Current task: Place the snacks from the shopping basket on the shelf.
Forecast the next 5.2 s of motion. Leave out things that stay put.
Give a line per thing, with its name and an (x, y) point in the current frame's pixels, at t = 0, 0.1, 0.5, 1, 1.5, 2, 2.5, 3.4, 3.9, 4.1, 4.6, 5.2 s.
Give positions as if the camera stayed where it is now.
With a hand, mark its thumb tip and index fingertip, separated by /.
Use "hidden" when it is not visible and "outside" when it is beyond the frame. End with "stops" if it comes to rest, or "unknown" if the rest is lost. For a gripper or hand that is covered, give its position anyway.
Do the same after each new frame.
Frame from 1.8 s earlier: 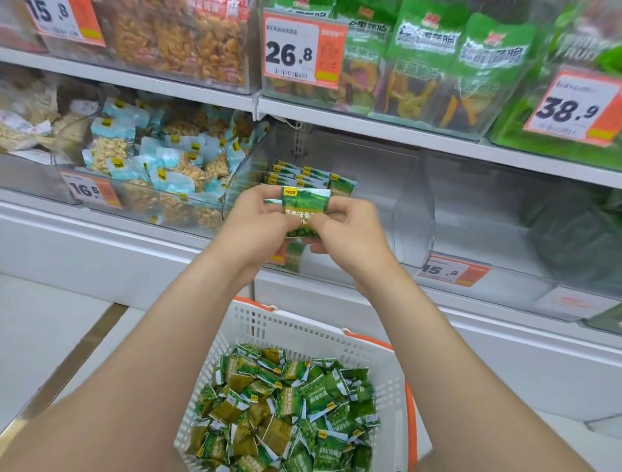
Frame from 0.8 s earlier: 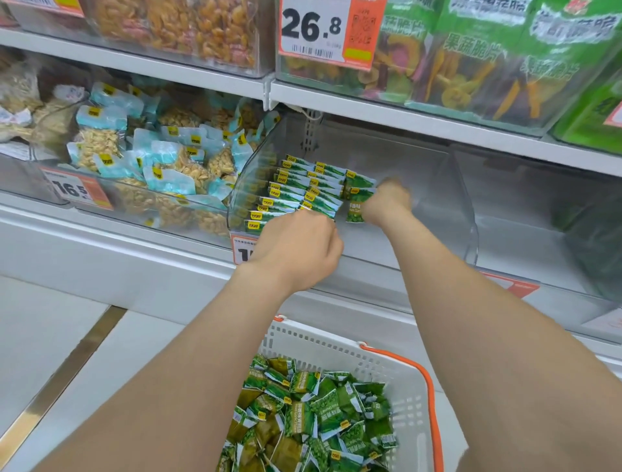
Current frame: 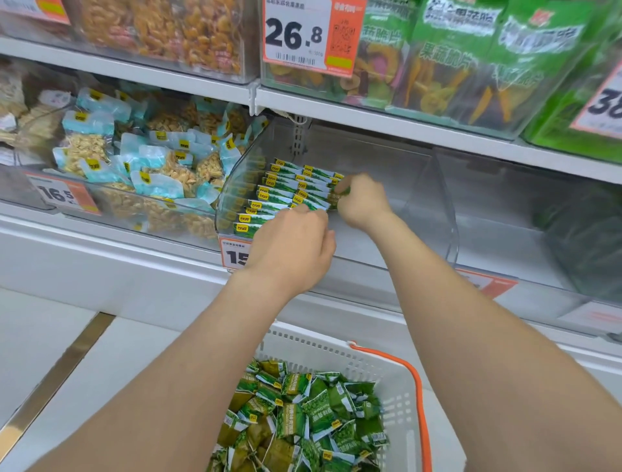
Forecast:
green snack packet: hidden hidden hidden hidden hidden (302, 353) (358, 240) (485, 231) (500, 226) (482, 235) (445, 227) (436, 206)
left hand: (331, 227)/(321, 231) (332, 226)/(320, 225) (307, 353)/(292, 354) (310, 400)/(319, 404) (314, 379)/(322, 376) (291, 295)/(314, 292) (344, 240)/(345, 246) (467, 281)/(458, 265) (439, 281)/(467, 278) (436, 299)/(459, 292) (464, 261)/(442, 245) (428, 267)/(433, 271)
right hand: (352, 197)/(342, 193) (352, 199)/(333, 196) (328, 334)/(324, 339) (344, 419)/(322, 398) (349, 425)/(321, 392) (310, 361)/(304, 336) (358, 256)/(360, 243) (495, 236)/(495, 232) (522, 231)/(523, 219) (503, 242)/(500, 234) (458, 224)/(461, 220) (452, 213)/(449, 205)

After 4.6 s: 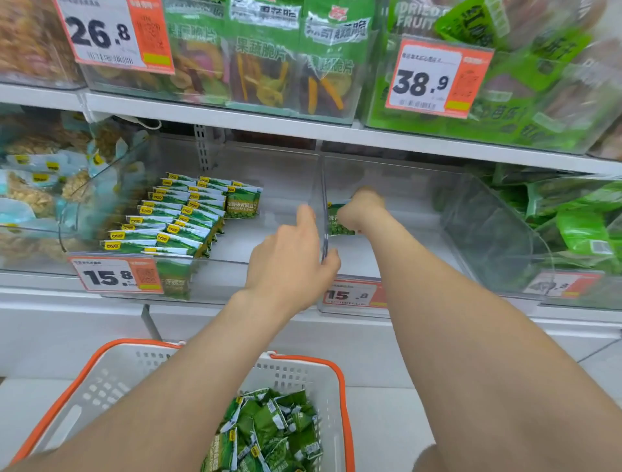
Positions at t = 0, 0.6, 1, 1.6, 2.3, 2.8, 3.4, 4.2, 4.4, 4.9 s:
green snack packet: (339, 219) (335, 202) (335, 206) (341, 207) stops
green snack packet: hidden hidden hidden hidden hidden (228, 400) (213, 255) (322, 203) (352, 205) (341, 212)
left hand: (334, 245)/(313, 232) (308, 256)/(309, 259) (341, 243)/(315, 254) (242, 356)/(228, 360) (217, 428)/(218, 433) (192, 393)/(199, 398) (217, 269)/(211, 276) (262, 232)/(276, 240) (312, 258)/(315, 250) (336, 257)/(313, 265)
right hand: (348, 214)/(352, 211) (348, 206)/(347, 199) (348, 212)/(338, 207) (292, 331)/(289, 345) (292, 453)/(278, 448) (226, 415)/(223, 405) (227, 230)/(216, 221) (342, 181)/(344, 201) (375, 191)/(377, 198) (346, 211)/(350, 202)

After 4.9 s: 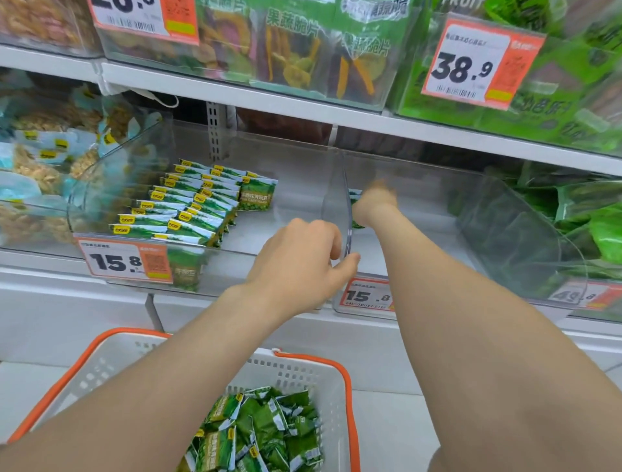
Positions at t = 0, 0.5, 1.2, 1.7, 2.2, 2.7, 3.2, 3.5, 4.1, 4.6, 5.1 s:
green and olive snack packet: hidden hidden hidden hidden hidden hidden outside (254, 397) (229, 299) (253, 208) (254, 205)
left hand: (357, 252)/(332, 260) (356, 252)/(332, 263) (270, 345)/(259, 350) (177, 461)/outside outside outside outside/(220, 471) (247, 376)/(257, 361) (226, 280)/(224, 238) (185, 203)/(199, 202) (195, 225)/(179, 240)
right hand: (362, 208)/(367, 199) (359, 215)/(358, 212) (285, 242)/(294, 238) (220, 421)/(218, 411) (201, 417)/(192, 413) (213, 416)/(219, 421) (234, 400)/(234, 415) (258, 374)/(254, 362) (230, 262)/(227, 268) (259, 193)/(272, 210) (270, 204)/(272, 201)

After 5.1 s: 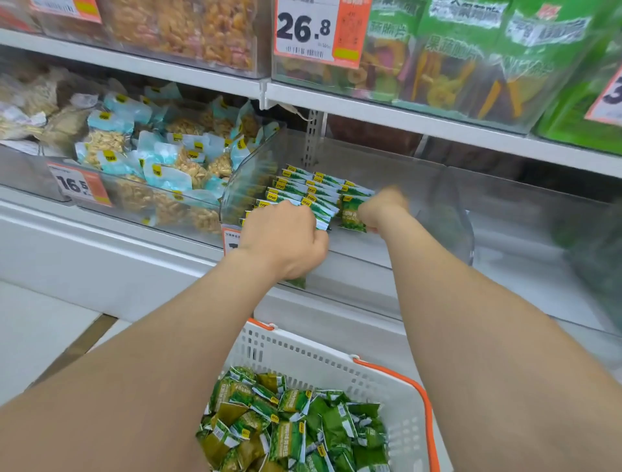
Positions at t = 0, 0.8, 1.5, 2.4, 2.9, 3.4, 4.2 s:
green and olive snack packet: hidden hidden hidden (270, 388) (329, 371) (350, 297) (358, 214)
left hand: (314, 228)/(297, 240) (323, 211)/(309, 230) (261, 344)/(252, 351) (253, 428)/(268, 405) (320, 357)/(329, 352) (328, 293)/(333, 299) (322, 224)/(318, 233)
right hand: (370, 214)/(370, 211) (362, 220)/(353, 221) (321, 359)/(336, 367) (294, 352)/(290, 347) (347, 384)/(334, 351) (358, 303)/(355, 300) (372, 220)/(387, 209)

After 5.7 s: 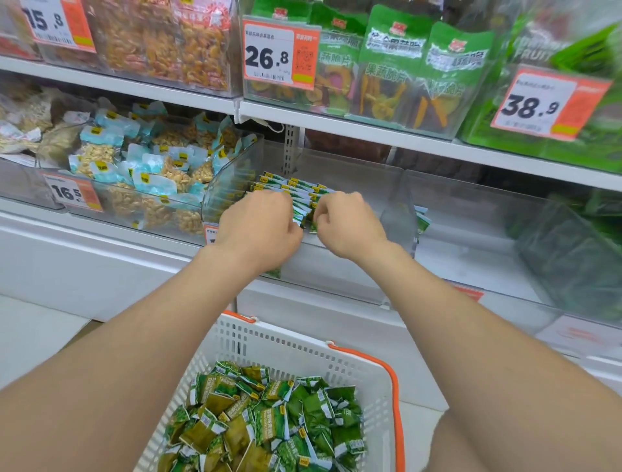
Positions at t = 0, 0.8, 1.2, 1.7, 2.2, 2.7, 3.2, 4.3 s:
green and olive snack packet: (313, 220) (330, 227) stops
green and olive snack packet: (272, 424) (272, 424) (285, 398) (298, 387) (311, 312) (301, 252) (329, 221) (321, 227)
left hand: (294, 220)/(285, 223) (280, 399)/(280, 402) (264, 429)/(290, 422) (304, 376)/(303, 378) (314, 280)/(305, 294) (277, 235)/(289, 233) (303, 227)/(291, 234) (299, 235)/(307, 212)
right hand: (333, 220)/(321, 226) (325, 368)/(328, 373) (322, 352)/(327, 356) (323, 354)/(334, 356) (318, 314)/(321, 302) (298, 240)/(312, 257) (328, 215)/(343, 219) (323, 213)/(338, 202)

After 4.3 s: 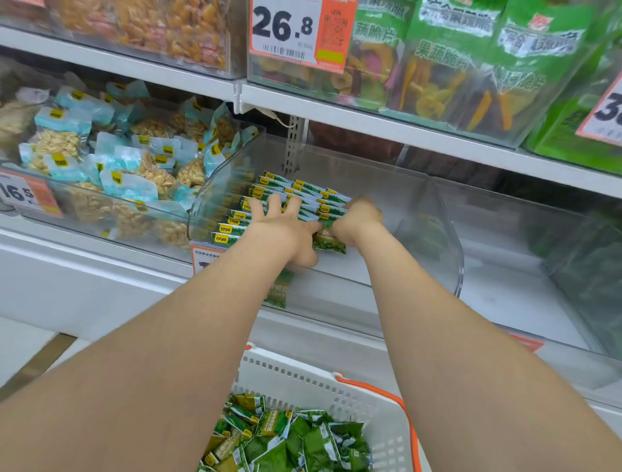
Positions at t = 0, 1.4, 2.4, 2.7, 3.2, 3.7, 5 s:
green and olive snack packet: hidden hidden hidden (247, 410) (305, 402) (322, 319) (324, 241)
left hand: (307, 251)/(317, 222) (294, 237)/(290, 238) (226, 458)/(235, 453) (228, 448)/(241, 443) (287, 375)/(304, 379) (309, 280)/(305, 286) (297, 245)/(288, 250)
right hand: (333, 223)/(351, 211) (345, 222)/(337, 224) (288, 391)/(289, 398) (283, 383)/(279, 380) (322, 384)/(311, 375) (316, 342)/(317, 307) (312, 248)/(344, 226)

